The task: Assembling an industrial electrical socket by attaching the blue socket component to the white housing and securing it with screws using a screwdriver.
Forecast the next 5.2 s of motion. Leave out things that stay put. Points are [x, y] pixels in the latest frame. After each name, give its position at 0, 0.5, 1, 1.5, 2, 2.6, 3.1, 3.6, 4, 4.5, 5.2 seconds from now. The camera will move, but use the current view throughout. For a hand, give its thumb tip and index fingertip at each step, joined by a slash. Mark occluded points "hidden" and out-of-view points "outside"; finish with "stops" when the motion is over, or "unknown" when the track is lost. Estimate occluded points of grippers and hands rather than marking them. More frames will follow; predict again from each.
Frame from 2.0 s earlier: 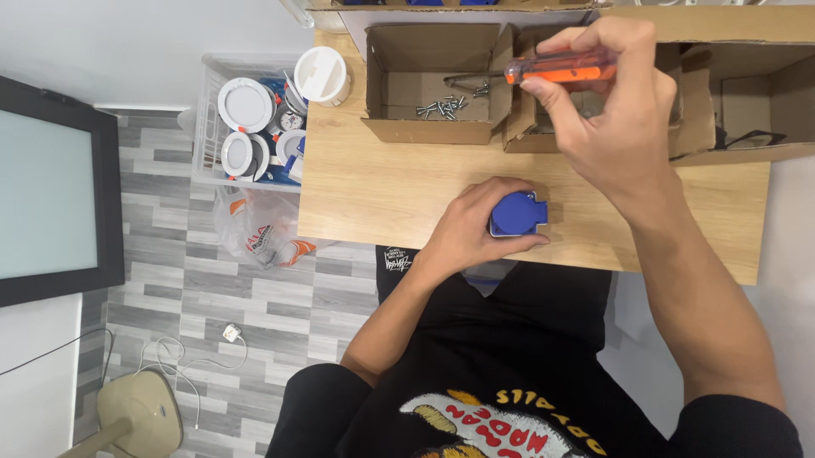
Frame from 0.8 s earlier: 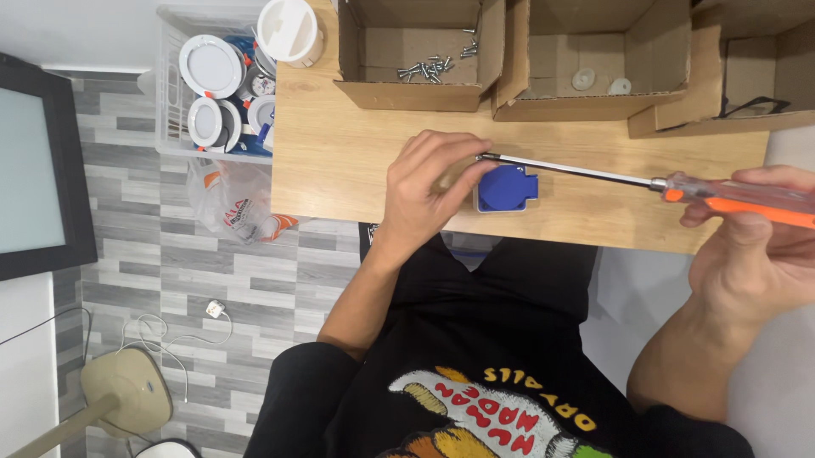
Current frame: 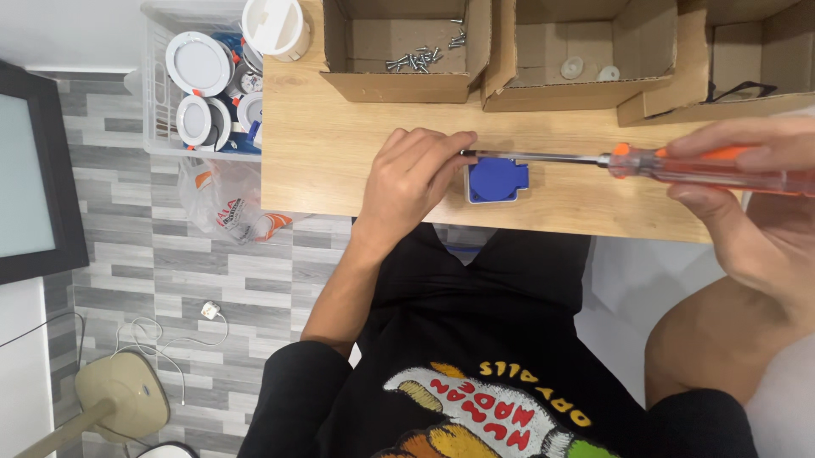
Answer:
orange-handled screwdriver: [649, 163] [643, 153] [687, 151] [653, 127] [651, 115] [663, 101] [638, 87] [640, 136] [644, 115] [661, 138] [653, 100]
blue socket with white housing: [495, 179] [496, 179] [508, 182] [509, 181] [511, 182] [515, 180] [512, 175] [512, 181] stops
small silver screw: [461, 153] [490, 168] [536, 171] [538, 163] [538, 166] [549, 165] [545, 170] [564, 230] [568, 227] [596, 248] hidden
left hand: [475, 160]/[472, 145] [513, 213]/[510, 155] [537, 208]/[523, 152] [554, 221]/[522, 152] [546, 223]/[530, 155] [548, 222]/[532, 156] [546, 214]/[528, 150] [544, 222]/[529, 158] stops
right hand: [676, 192]/[743, 166] [631, 163]/[654, 142] [691, 146]/[702, 120] [621, 134]/[749, 31] [606, 126]/[683, 92] [659, 129]/[727, 71] [553, 95]/[684, 83] [654, 149]/[621, 153] [598, 122]/[623, 163] [635, 115]/[690, 183] [575, 100]/[678, 70]

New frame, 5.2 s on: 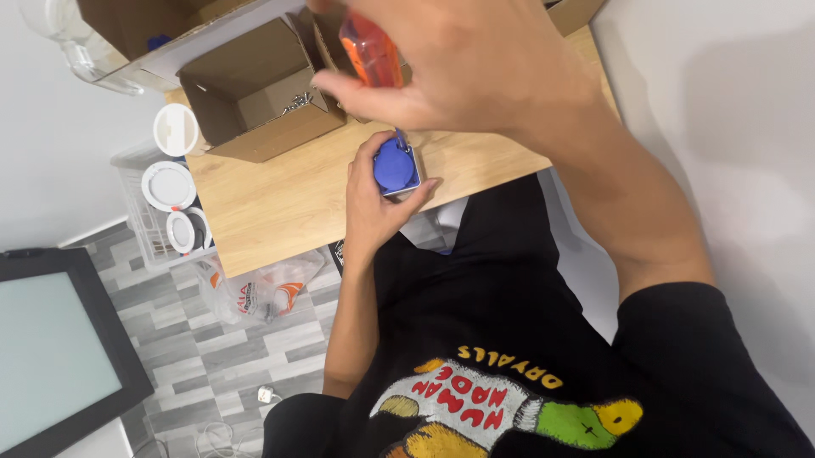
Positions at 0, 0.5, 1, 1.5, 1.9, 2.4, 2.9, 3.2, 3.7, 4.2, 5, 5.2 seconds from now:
orange-handled screwdriver: [373, 57] [384, 117] [381, 83] [401, 80] [418, 87] [421, 98] [386, 81] [397, 102] [405, 98] [456, 45] [285, 38] [371, 46]
blue socket with white housing: [396, 167] [402, 181] [405, 173] [407, 174] [408, 186] [407, 177] [405, 177] [406, 175] [414, 173] [416, 174] [420, 173] [391, 173]
small silver screw: hidden hidden hidden [389, 141] [390, 141] [391, 142] [387, 143] [386, 144] [382, 146] [420, 153] [404, 153] [399, 153]
small silver screw: hidden hidden hidden hidden hidden hidden hidden hidden hidden hidden [220, 73] [243, 76]
left hand: [441, 189]/[394, 142] [434, 192]/[390, 147] [425, 193]/[400, 142] [441, 193]/[400, 144] [441, 192]/[401, 145] [443, 194]/[402, 145] [441, 193]/[402, 145] [441, 194]/[401, 145] [441, 188]/[397, 146] [433, 186]/[389, 145] [425, 192]/[389, 148] [383, 198]/[345, 155]
right hand: [323, 83]/[365, 30] [369, 101]/[318, 69] [333, 157]/[354, 49] [337, 107]/[403, 50] [345, 134]/[441, 48] [404, 117]/[414, 35] [419, 91]/[410, 41] [425, 88]/[405, 49] [407, 121]/[407, 58] [511, 64]/[478, 28] [324, 31]/[310, 7] [418, 50]/[441, 15]

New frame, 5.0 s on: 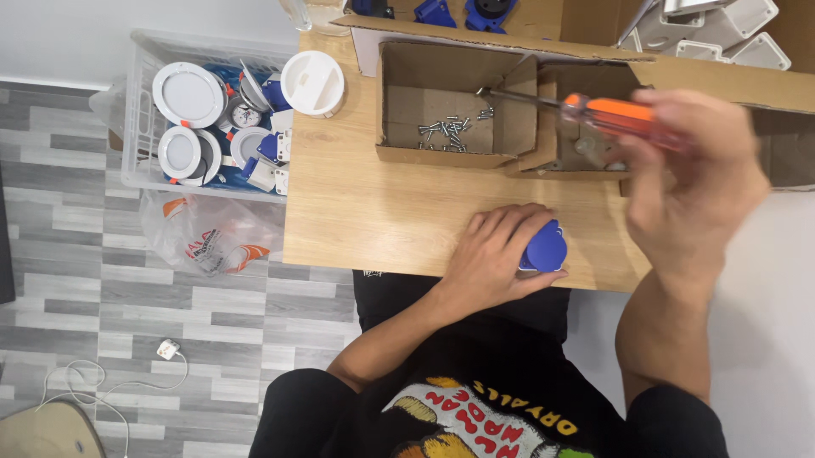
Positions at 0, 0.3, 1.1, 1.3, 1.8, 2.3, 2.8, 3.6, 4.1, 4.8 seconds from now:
orange-handled screwdriver: [592, 112] [656, 160] [626, 263] [623, 271] [623, 280] [612, 281] [672, 322] [733, 314] [703, 297] [707, 297]
small silver screw: [481, 92] [475, 94] [466, 218] [477, 237] [465, 239] [458, 243] [493, 289] [579, 280] stops
left hand: [569, 281]/[552, 223] [550, 279]/[531, 221] [484, 242]/[483, 220] [487, 249]/[494, 237] [471, 252]/[472, 241] [464, 253]/[469, 245] [491, 293]/[493, 291] [548, 282]/[557, 238] [559, 282]/[556, 238] [569, 282]/[555, 235]
right hand: [642, 133]/[671, 118] [733, 207]/[769, 190] [696, 299]/[722, 289] [691, 307]/[714, 296] [687, 314]/[708, 307] [666, 313]/[694, 305] [768, 369]/[805, 342] outside/[791, 306] [761, 327]/[805, 290] [695, 315]/[788, 271]

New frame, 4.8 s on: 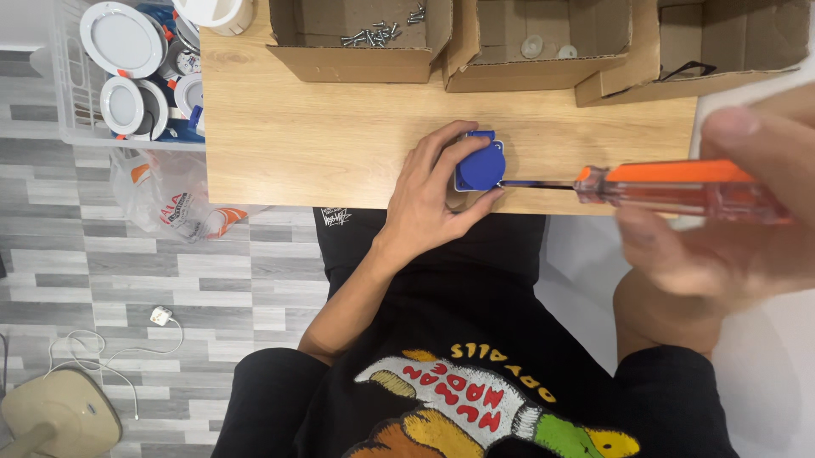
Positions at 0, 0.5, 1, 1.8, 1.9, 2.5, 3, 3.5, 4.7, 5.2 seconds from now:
orange-handled screwdriver: [630, 186] [646, 189] [648, 177] [633, 177] [637, 175] [636, 194] [635, 174] [623, 188] [625, 170] [606, 186]
small silver screw: [500, 184] [500, 185] [500, 184] [500, 186] [502, 185] [501, 185] [509, 183] [506, 184] [520, 185] [506, 185]
right hand: [618, 209]/[718, 140] [617, 214]/[701, 186] [681, 209]/[725, 81] [622, 200]/[701, 74] [652, 208]/[704, 66] [583, 192]/[660, 104] [690, 221]/[647, 150] [595, 226]/[647, 121] [540, 210]/[646, 143] [660, 192]/[591, 170]

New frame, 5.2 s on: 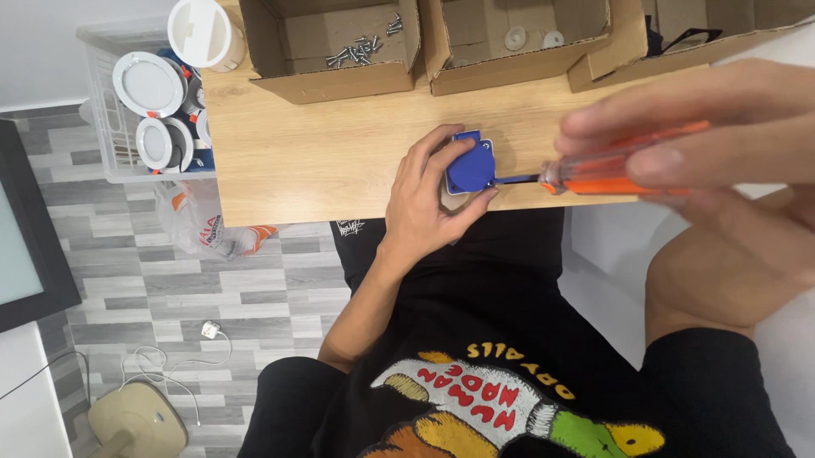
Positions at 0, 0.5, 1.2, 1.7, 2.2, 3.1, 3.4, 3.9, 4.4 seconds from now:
orange-handled screwdriver: [592, 173] [585, 181] [591, 179] [606, 179] [754, 181] outside outside outside [649, 47]
small silver screw: hidden hidden hidden hidden hidden hidden [320, 24] [335, 28] [396, 67]
left hand: [499, 198]/[472, 147] [497, 199]/[470, 150] [498, 200]/[471, 151] [503, 204]/[471, 156] [510, 196]/[479, 149] [506, 196]/[478, 151] [507, 199]/[479, 153] [502, 210]/[472, 147] [408, 146]/[380, 107]
right hand: [648, 174]/[576, 158] [516, 211]/[570, 124] [624, 163]/[603, 166] [660, 153]/[575, 158] [795, 116]/outside [400, 6]/outside [417, 13]/outside outside [807, 49]/[742, 20]

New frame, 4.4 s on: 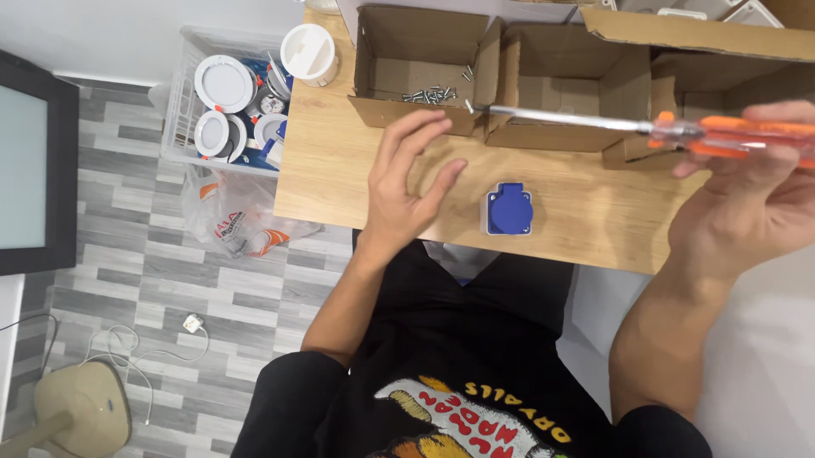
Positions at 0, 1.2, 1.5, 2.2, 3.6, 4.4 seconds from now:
orange-handled screwdriver: [675, 131] [615, 214] [606, 221] [601, 263] [471, 191] [533, 218]
blue socket with white housing: [508, 210] [508, 210] [508, 210] [508, 210] [512, 187] [536, 196]
small silver screw: [469, 106] [444, 186] [437, 189] [446, 241] hidden hidden
left hand: [465, 168]/[451, 132] [458, 197]/[449, 187] [449, 201]/[440, 193] [453, 257]/[448, 248] [509, 218]/[527, 193] [590, 190]/[513, 175]
right hand: [794, 152]/[748, 126] [691, 242]/[727, 219] [682, 256]/[714, 238] [665, 303]/[710, 267] [505, 236]/[511, 193] [520, 243]/[519, 206]

